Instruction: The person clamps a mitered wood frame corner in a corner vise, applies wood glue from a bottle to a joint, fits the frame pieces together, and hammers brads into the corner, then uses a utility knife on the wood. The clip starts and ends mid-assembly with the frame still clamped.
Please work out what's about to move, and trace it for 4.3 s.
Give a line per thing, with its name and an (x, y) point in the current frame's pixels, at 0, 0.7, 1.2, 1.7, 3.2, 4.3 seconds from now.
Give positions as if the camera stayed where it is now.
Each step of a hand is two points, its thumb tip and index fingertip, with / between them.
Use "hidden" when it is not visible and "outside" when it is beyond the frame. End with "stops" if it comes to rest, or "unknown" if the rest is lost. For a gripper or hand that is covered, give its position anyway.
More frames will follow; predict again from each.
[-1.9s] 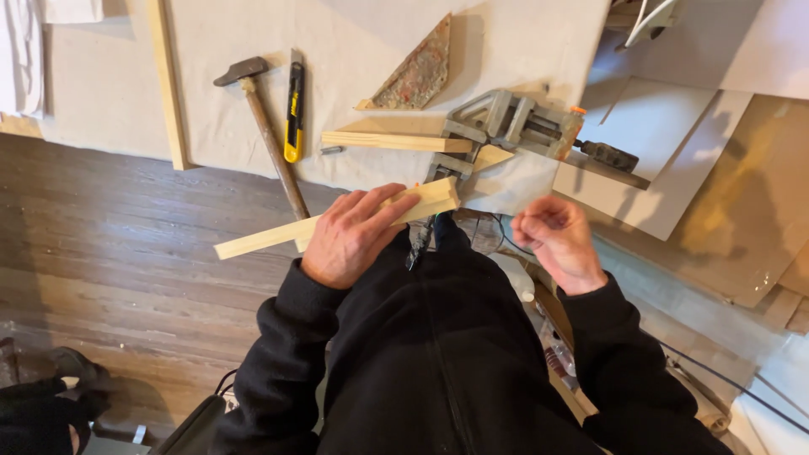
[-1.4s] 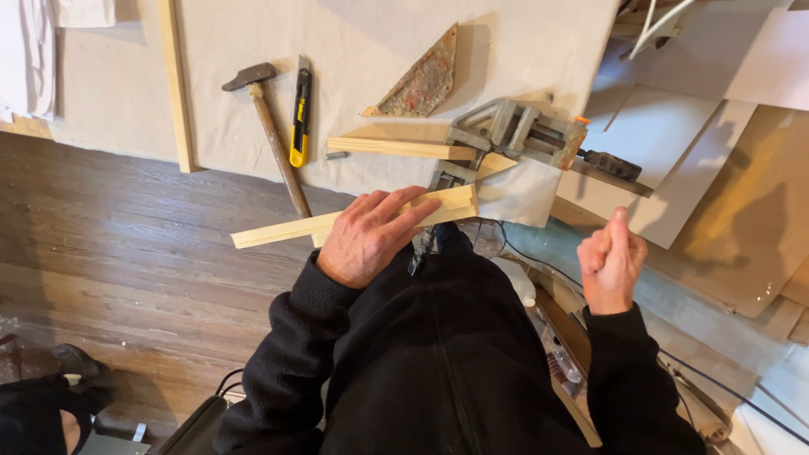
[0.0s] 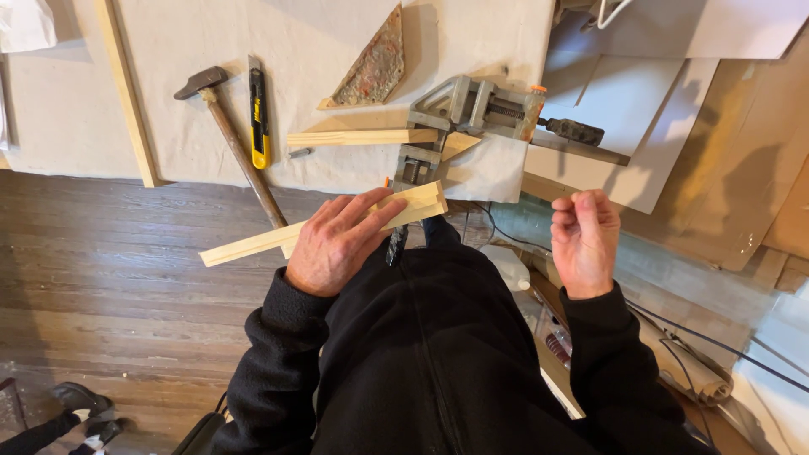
short mitered wood strip: (402, 216) (402, 217) (403, 216) (405, 215) (407, 215) (390, 236)
left hand: (383, 237)/(401, 196) (382, 237)/(400, 197) (384, 237)/(402, 196) (385, 237)/(403, 196) (389, 237)/(406, 197) (383, 250)/(399, 220)
right hand: (589, 197)/(582, 201) (576, 197)/(575, 209) (593, 189)/(563, 199) (589, 193)/(577, 206) (603, 195)/(587, 225) (424, 167)/(423, 143)

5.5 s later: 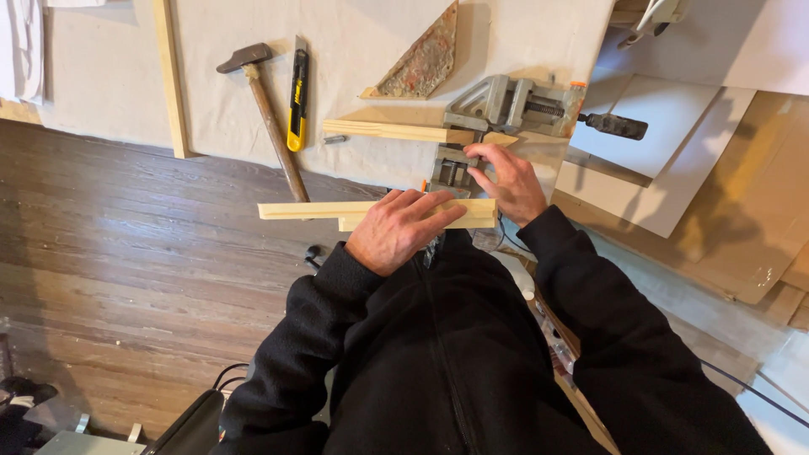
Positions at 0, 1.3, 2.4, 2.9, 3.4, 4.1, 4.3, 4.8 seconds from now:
long mitered wood strip: (372, 210) (522, 73) (515, 56) (511, 54) (514, 43) (522, 29) (520, 37) (518, 41)
short mitered wood strip: (449, 222) (441, 134) (434, 142) (434, 142) (434, 142) (430, 141) stops
thick pine spacer block: (398, 131) (398, 131) (398, 131) (398, 131) (398, 131) (425, 135) (420, 143) (425, 137)
triangular paint-stained board: (425, 63) (425, 63) (441, 55) (484, 84) (494, 97) (491, 92) (485, 102) (478, 108)
left hand: (432, 231)/(460, 206) (442, 139)/(455, 118) (412, 79)/(415, 58) (455, 94)/(467, 59) (467, 103)/(483, 68) (405, 161)/(414, 120) (386, 150)/(408, 132) (390, 150)/(403, 135)
right hand: (470, 172)/(470, 152) (526, 45)/(532, 38) (520, 24)/(536, 11) (525, 45)/(532, 23) (527, 45)/(533, 22) (486, 105)/(485, 59) (480, 130)/(469, 86) (477, 132)/(468, 91)

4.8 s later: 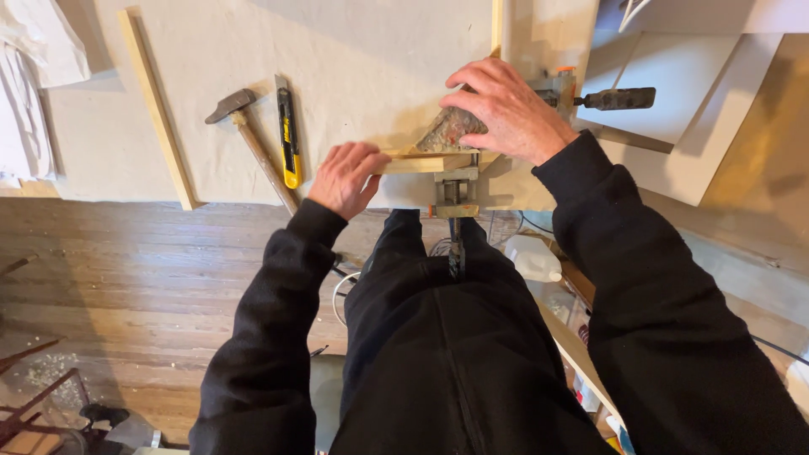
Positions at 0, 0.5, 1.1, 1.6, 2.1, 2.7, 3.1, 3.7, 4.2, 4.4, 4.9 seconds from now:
long mitered wood strip: (497, 38) (494, 36) (490, 62) (490, 62) (490, 62) (490, 62) (490, 62) (490, 62) (502, 47) stops
short mitered wood strip: (420, 154) (388, 155) (377, 157) (370, 157) (370, 158) (370, 155) (369, 156) (383, 157) stops
thick pine spacer block: (404, 164) (416, 163) stops
triangular paint-stained board: (458, 125) (456, 122) (463, 110) (458, 114) (458, 112) (462, 109) (462, 111) (473, 101) (482, 92) stops
gray metal corner vise: (470, 171) (470, 171) (499, 121) (494, 124) (494, 122) (495, 120) (492, 124) (503, 120) stops
left hand: (376, 176)/(386, 160) (427, 184)/(453, 162) (437, 184)/(450, 169) (438, 183)/(448, 172) (439, 183)/(447, 171) (439, 180)/(447, 168) (441, 180)/(449, 167) (470, 178)/(482, 146) (482, 177)/(493, 132) (482, 178)/(495, 135) (482, 175)/(490, 142)
right hand: (463, 145)/(446, 105) (460, 143)/(448, 106) (442, 270)/(461, 261) (443, 273)/(457, 261) (448, 271)/(453, 261) (448, 267)/(446, 260) (453, 265)/(436, 275) (525, 136)/(527, 123) (504, 25)/(507, 30) (506, 33)/(516, 9) (503, 31)/(518, 7)

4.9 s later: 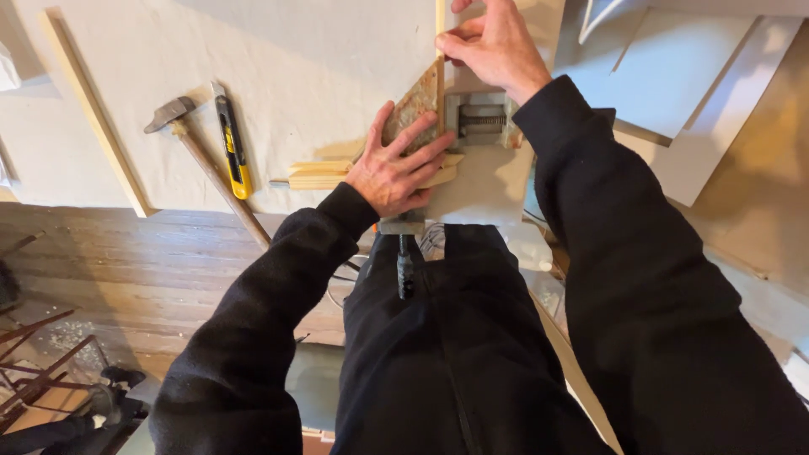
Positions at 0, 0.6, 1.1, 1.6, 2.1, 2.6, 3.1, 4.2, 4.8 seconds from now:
long mitered wood strip: (440, 53) (440, 78) stops
short mitered wood strip: (339, 166) (339, 163) (339, 162) (337, 161) (339, 163) (338, 167) (336, 165) (448, 171) (443, 171)
thick pine spacer block: (373, 179) (374, 178) (374, 176) (372, 175) (373, 176) (373, 179) (368, 178) (427, 189) (423, 190)
right hand: (442, 38)/(459, 10) (576, 132)/(577, 119) (575, 135)/(578, 113) (574, 104)/(564, 115) (572, 120)/(567, 105) (572, 102)/(574, 115) (548, 122)/(565, 118) (413, 265)/(407, 272) (408, 277)/(432, 257)

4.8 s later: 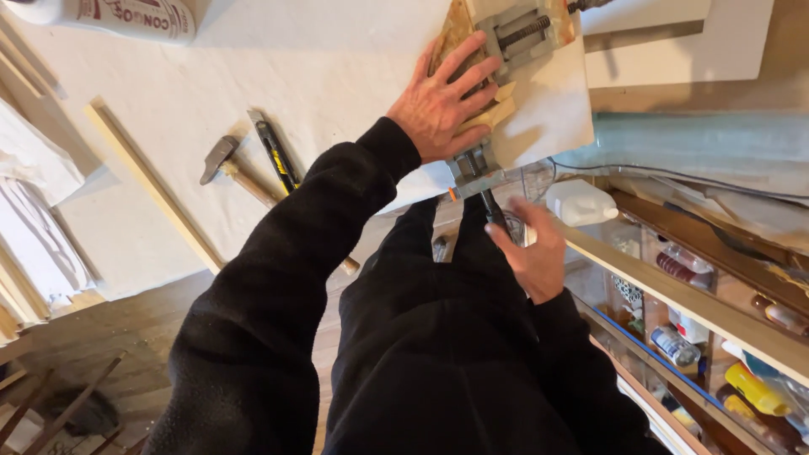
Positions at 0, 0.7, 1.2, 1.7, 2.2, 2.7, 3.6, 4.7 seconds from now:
short mitered wood strip: (501, 94) (437, 121) (443, 119) (446, 118) (444, 118) (445, 116) (442, 122) (446, 113)
thick pine spacer block: (485, 121) (428, 139) (425, 141) (423, 142) (422, 141) (422, 140) (416, 148) (420, 141)
triangular paint-stained board: (453, 35) (455, 57) stops
left hand: (488, 133)/(492, 89) (379, 137)/(378, 118) (389, 142)/(396, 134) (376, 149)/(388, 132) (381, 144)/(390, 131) stops
right hand: (495, 227)/(512, 201) (460, 149)/(501, 100) (466, 144)/(494, 101) (468, 141)/(495, 99) (468, 140)/(497, 98) (467, 141)/(497, 97) (496, 97)/(514, 86) (496, 83)/(502, 87)

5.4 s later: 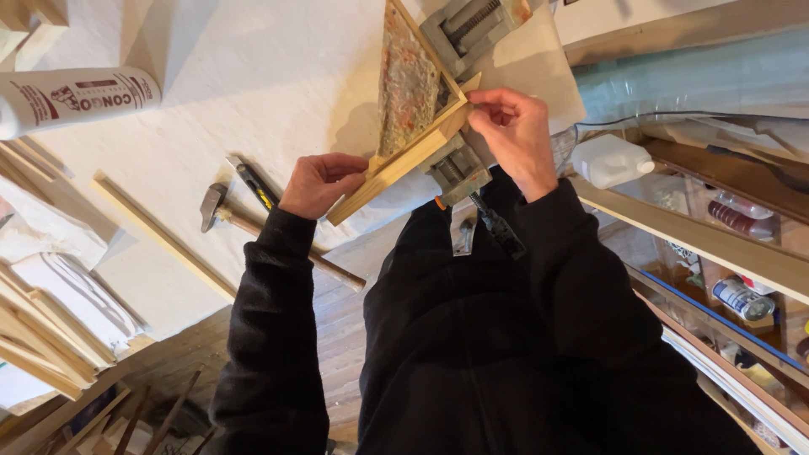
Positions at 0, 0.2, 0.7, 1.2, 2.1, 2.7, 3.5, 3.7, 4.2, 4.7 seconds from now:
short mitered wood strip: (416, 138) (416, 136) (413, 138) (412, 137) (403, 132) stops
thick pine spacer block: (396, 171) (396, 170) (393, 171) (392, 170) (381, 166) stops
right hand: (472, 113)/(470, 99) (466, 99)/(467, 94) (452, 111)/(463, 99) (483, 87)/(467, 100) (505, 102)/(506, 88) (476, 110)/(481, 86) (474, 124)/(470, 90) (480, 127)/(486, 90) (485, 246)/(493, 219) (481, 240)/(496, 214)

